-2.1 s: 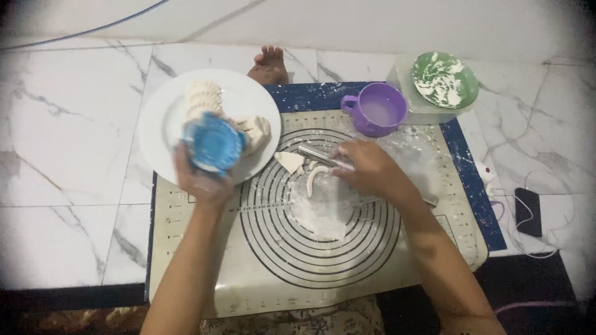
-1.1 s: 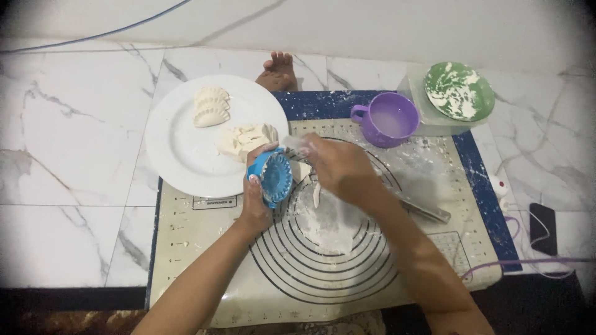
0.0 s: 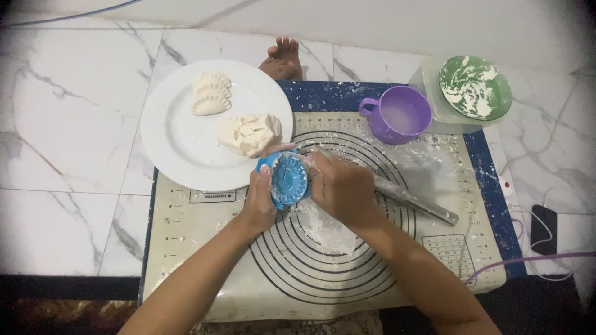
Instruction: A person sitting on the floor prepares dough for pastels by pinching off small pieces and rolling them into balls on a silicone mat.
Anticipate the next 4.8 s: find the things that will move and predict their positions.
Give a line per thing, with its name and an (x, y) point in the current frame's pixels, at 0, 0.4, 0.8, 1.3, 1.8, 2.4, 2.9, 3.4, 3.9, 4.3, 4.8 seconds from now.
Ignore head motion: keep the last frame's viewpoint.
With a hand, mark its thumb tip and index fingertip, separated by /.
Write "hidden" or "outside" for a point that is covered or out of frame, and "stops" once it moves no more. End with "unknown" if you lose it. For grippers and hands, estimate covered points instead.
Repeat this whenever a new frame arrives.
blue plastic dumpling mold: (286, 178) (287, 179) (291, 184) (296, 197) (297, 206) (296, 214) (297, 218) (288, 210) (289, 173) (289, 173) (288, 186)
clear plastic knife: (307, 160) (307, 161) (308, 163) (329, 166) (361, 160) (363, 153) (365, 151) (372, 156) (321, 163) (316, 159) (343, 168)
left hand: (262, 167)/(293, 148) (266, 164)/(296, 154) (275, 167)/(305, 160) (279, 165)/(312, 179) (285, 168)/(306, 178) (290, 179)/(297, 174) (290, 178)/(308, 186) (304, 167)/(307, 180) (265, 148)/(310, 133) (263, 153)/(306, 134) (265, 149)/(306, 160)
right hand: (312, 163)/(317, 168) (310, 163)/(314, 169) (313, 162)/(318, 168) (310, 168)/(315, 171) (308, 170)/(323, 177) (308, 171)/(318, 179) (304, 179)/(310, 184) (307, 189)/(312, 184) (310, 156)/(330, 156) (318, 154)/(331, 159) (319, 164)/(320, 163)

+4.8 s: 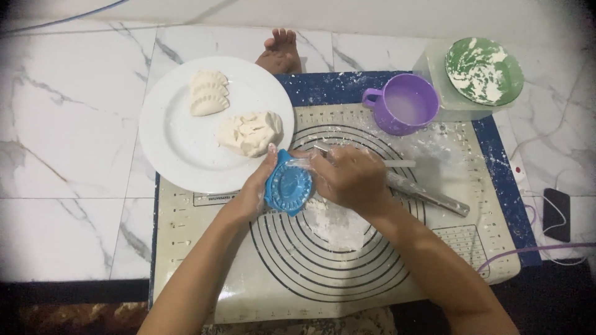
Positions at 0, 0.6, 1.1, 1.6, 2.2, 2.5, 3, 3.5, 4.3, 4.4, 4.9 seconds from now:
blue plastic dumpling mold: (289, 184) (293, 215) (294, 219) (280, 172) (275, 169) (281, 174) (277, 173) (281, 174) (280, 173) (282, 176) (293, 181)
clear plastic knife: (345, 163) (369, 164) (367, 159) (318, 188) (297, 180) (297, 193) (339, 184) (331, 179) (333, 137) (345, 130) (344, 137)
left hand: (263, 148)/(306, 157) (297, 162)/(309, 189) (302, 168)/(309, 194) (264, 147)/(304, 139) (241, 160)/(281, 132) (258, 178)/(291, 141) (252, 181)/(283, 143) (259, 179)/(289, 145) (259, 180)/(285, 140) (267, 191)/(285, 144) (286, 190)/(298, 149)
right hand: (319, 160)/(321, 159) (305, 176)/(311, 183) (304, 179)/(312, 186) (308, 185)/(327, 175) (300, 180)/(302, 174) (295, 189)/(306, 185) (306, 178)/(309, 177) (305, 173)/(309, 176) (329, 140)/(338, 137) (340, 128)/(340, 122) (337, 139)/(318, 132)

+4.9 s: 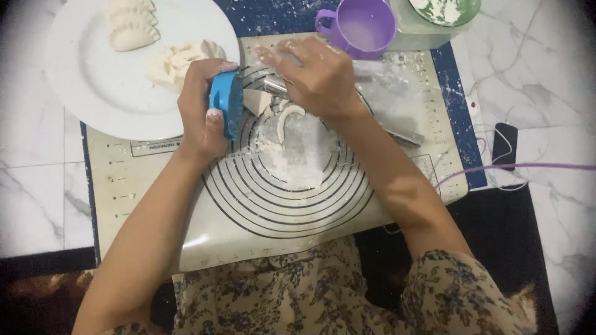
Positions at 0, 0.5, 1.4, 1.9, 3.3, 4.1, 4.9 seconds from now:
blue plastic dumpling mold: (226, 102) (227, 108) (217, 112) (222, 108) (230, 97) stops
clear plastic knife: (289, 58) (316, 71) (337, 105) (312, 84) (263, 73) (262, 77) (266, 79)
left hand: (214, 107)/(232, 67) (222, 120)/(226, 68) (209, 131)/(206, 74) (204, 127)/(220, 77) (206, 84)/(233, 64) (208, 85)/(232, 60) (219, 98)/(229, 62)
right hand: (282, 62)/(257, 50) (279, 63)/(280, 55) (299, 70)/(275, 60) (272, 66)/(272, 60) (251, 74)/(266, 75) (256, 83)/(268, 78) (255, 80)/(266, 79)

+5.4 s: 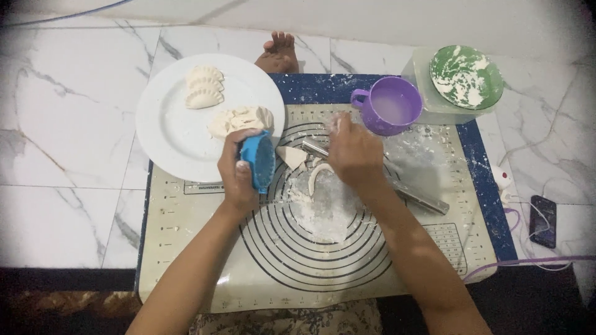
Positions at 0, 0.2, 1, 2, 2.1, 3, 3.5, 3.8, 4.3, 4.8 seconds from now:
blue plastic dumpling mold: (259, 161) (255, 158) (247, 156) (248, 157) (248, 158) stops
clear plastic knife: (337, 126) (341, 120) (350, 141) stops
small bunch of dough scraps: (303, 163) (303, 163) (287, 163) (285, 162) (286, 163) (309, 171) (324, 161) (310, 169) (308, 173) (306, 176)
left hand: (239, 165)/(258, 132) (228, 157)/(252, 128) (216, 157)/(242, 127) (222, 161)/(246, 129) (222, 161)/(247, 129) (228, 161)/(250, 129) (227, 160)/(248, 129) (234, 160)/(252, 129) (234, 160)/(251, 129) (235, 162)/(256, 130)
right hand: (334, 126)/(342, 115) (336, 131)/(343, 124) (288, 170)/(289, 153) (291, 158)/(292, 154) (292, 162)/(292, 156) (317, 162)/(324, 161) (333, 154)/(329, 148) (316, 168)/(313, 163) (318, 189)/(306, 159) (311, 175)/(311, 169)

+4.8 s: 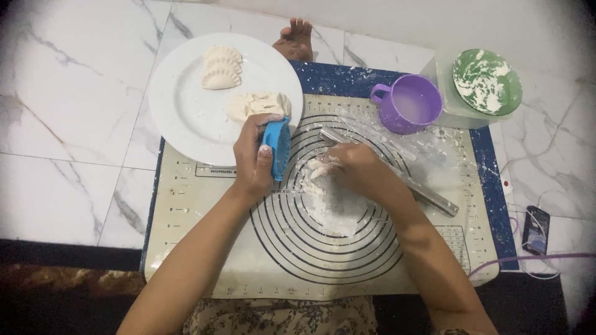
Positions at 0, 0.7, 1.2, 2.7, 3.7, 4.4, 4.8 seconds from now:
small bunch of dough scraps: (319, 169) (312, 180) (312, 170) (344, 149) (351, 149) (342, 160) (344, 161)
right hand: (326, 169)/(326, 163) (319, 177)/(322, 181) (317, 165)/(317, 163) (360, 128)/(336, 147) (362, 120)/(349, 154) (350, 125)/(326, 140) (350, 129)/(331, 152)

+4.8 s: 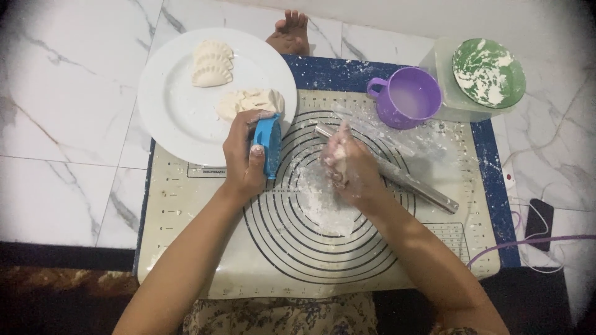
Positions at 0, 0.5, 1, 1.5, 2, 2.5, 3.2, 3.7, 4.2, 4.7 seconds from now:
blue plastic dumpling mold: (269, 145) (270, 147) (302, 181) (305, 155) (316, 121) (316, 122) (324, 122) (331, 129) (322, 119) (322, 119)
small bunch of dough scraps: (341, 158) (358, 151) (367, 145) (355, 138) (366, 135) (381, 145) (375, 145) (367, 149) (331, 174) (330, 172)
left hand: (256, 148)/(270, 112) (259, 150)/(270, 114) (324, 188)/(310, 141) (321, 172)/(313, 133) (320, 104)/(303, 85) (335, 125)/(318, 97) (340, 149)/(331, 128) (331, 155)/(333, 140) (323, 169)/(328, 141) (326, 181)/(334, 156)
right hand: (347, 126)/(328, 149) (381, 117)/(362, 154) (393, 110)/(374, 147) (375, 110)/(353, 111) (374, 106)/(351, 108) (405, 104)/(390, 144) (385, 114)/(370, 154) (357, 136)/(352, 152) (332, 182)/(323, 160) (408, 106)/(409, 105)

